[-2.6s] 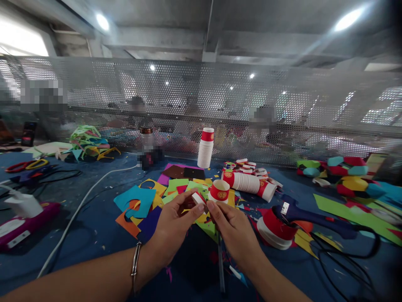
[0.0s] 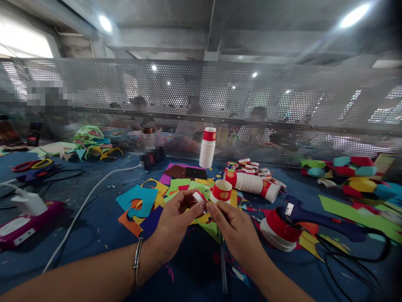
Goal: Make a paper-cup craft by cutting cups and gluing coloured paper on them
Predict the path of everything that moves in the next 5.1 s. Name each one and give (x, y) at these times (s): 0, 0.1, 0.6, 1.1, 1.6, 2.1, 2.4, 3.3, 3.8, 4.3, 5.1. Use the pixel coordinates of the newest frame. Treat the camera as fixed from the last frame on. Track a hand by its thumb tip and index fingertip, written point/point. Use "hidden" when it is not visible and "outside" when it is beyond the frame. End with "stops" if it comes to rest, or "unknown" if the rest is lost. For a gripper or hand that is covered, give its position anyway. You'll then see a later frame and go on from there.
red and white paper cup base: (198, 198) (198, 198) (197, 198) (198, 198) (197, 197) (198, 199) (197, 197) (198, 197) (198, 198) (199, 198) (205, 193)
small metal thread snips: hidden hidden hidden hidden hidden (206, 200) (206, 198) hidden hidden hidden (214, 194)
left hand: (205, 202)/(201, 194) (205, 202)/(201, 194) (205, 202)/(200, 194) (206, 203)/(199, 194) (205, 202)/(199, 191) (208, 205)/(200, 190) (205, 202)/(199, 189) (204, 201)/(196, 195) (205, 202)/(197, 199) (206, 202)/(196, 200) (213, 196)/(204, 193)
right hand: (208, 204)/(219, 224) (208, 204)/(219, 224) (209, 204)/(218, 224) (209, 203)/(215, 222) (208, 203)/(217, 223) (209, 204)/(216, 224) (209, 204)/(216, 223) (209, 203)/(218, 223) (209, 203)/(216, 223) (210, 202)/(216, 222) (216, 197)/(219, 215)

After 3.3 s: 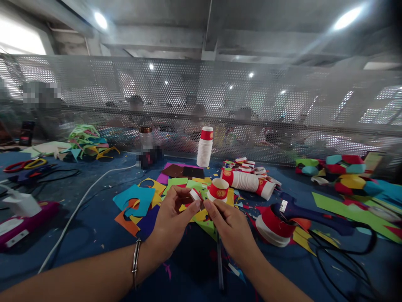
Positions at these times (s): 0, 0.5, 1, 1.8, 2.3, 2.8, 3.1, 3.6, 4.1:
red and white paper cup base: (195, 195) (195, 196) (196, 196) (202, 191) (201, 189) (196, 191) stops
left hand: (201, 199)/(193, 193) (202, 200)/(194, 197) (203, 199)/(193, 198) (209, 193)/(201, 191) (208, 193)/(199, 188) (202, 194)/(194, 188) stops
right hand: (206, 201)/(214, 221) (206, 201)/(213, 220) (206, 200)/(212, 220) (213, 195)/(215, 213) (210, 193)/(217, 211) (206, 192)/(215, 211) (205, 191)/(214, 210) (204, 191)/(211, 209) (206, 188)/(213, 206)

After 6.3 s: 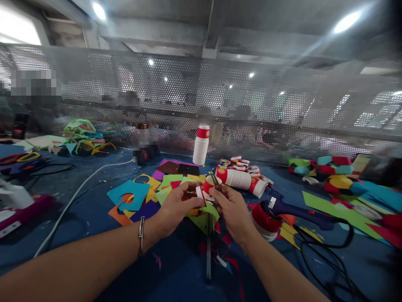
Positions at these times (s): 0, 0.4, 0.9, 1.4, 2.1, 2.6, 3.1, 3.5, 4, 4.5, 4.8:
red and white paper cup base: (200, 195) (199, 194) (189, 183) (196, 187) (196, 189) (196, 187) (196, 188) (195, 188) (196, 189) (196, 189) (193, 185)
small metal thread snips: hidden (214, 181) (209, 185) (203, 188) stops
left hand: (206, 202)/(204, 187) (204, 198)/(201, 185) (194, 183)/(188, 175) (202, 189)/(199, 181) (203, 190)/(200, 183) (203, 191)/(197, 183) (203, 191)/(196, 183) (202, 192)/(197, 184) (203, 193)/(197, 185) (203, 191)/(198, 182) (197, 191)/(196, 179)

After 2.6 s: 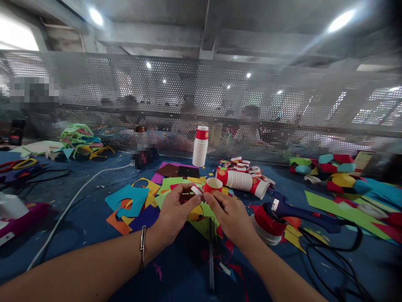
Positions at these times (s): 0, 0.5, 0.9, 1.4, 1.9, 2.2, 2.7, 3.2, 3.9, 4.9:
left hand: (203, 195)/(197, 187) (203, 195)/(196, 187) (202, 196)/(197, 188) (204, 197)/(197, 188) (204, 195)/(198, 185) (197, 195)/(197, 183) (198, 199)/(201, 184) (197, 199)/(198, 184) (194, 201)/(200, 185) (194, 201)/(199, 185)

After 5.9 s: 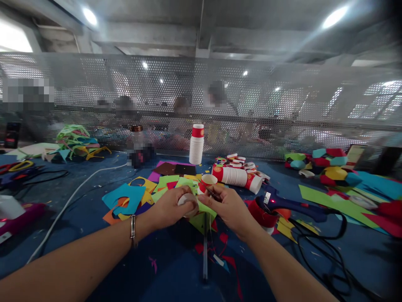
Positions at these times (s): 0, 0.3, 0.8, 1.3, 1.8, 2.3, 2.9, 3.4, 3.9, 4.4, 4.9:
red and white paper cup base: (188, 205) (189, 211) (190, 216) (190, 203) (189, 200) (189, 202) (189, 203) (188, 201) (187, 200) (183, 197) (182, 198)
small metal thread snips: (209, 193) (205, 195) (204, 192) (201, 193) (198, 194) (196, 196) (201, 194) hidden hidden (197, 194) (196, 194)
left hand: (193, 203)/(192, 205) (197, 212)/(196, 214) (198, 220)/(191, 222) (196, 206)/(193, 212) (197, 205)/(188, 211) (199, 210)/(187, 213) (200, 206)/(189, 210) (198, 202)/(194, 206) (189, 193)/(190, 198) (183, 188)/(182, 195) (185, 191)/(182, 198)

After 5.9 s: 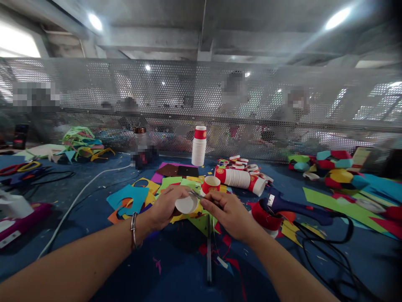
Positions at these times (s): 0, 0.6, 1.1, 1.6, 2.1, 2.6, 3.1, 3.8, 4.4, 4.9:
red and white paper cup base: (187, 203) (184, 204) (184, 204) (191, 200) (194, 197) (194, 197) (197, 203) (195, 195) (196, 197) (198, 209)
small metal thread snips: (197, 195) (197, 196) (198, 197) (210, 186) (204, 191) (202, 192) (202, 193) (211, 192) (211, 190) (211, 195)
left hand: (188, 195)/(187, 199) (187, 195)/(187, 198) (187, 195)/(188, 203) (195, 196)/(192, 198) (201, 197)/(197, 201) (201, 198)/(198, 203) (205, 202)/(200, 208) (202, 195)/(194, 193) (207, 202)/(204, 193) (198, 192)/(205, 203)
right hand: (201, 200)/(209, 213) (201, 201)/(211, 214) (202, 201)/(213, 215) (210, 188)/(215, 202) (203, 194)/(209, 206) (203, 198)/(211, 208) (204, 199)/(216, 211) (202, 194)/(206, 201) (204, 195)/(205, 199) (202, 199)/(203, 204)

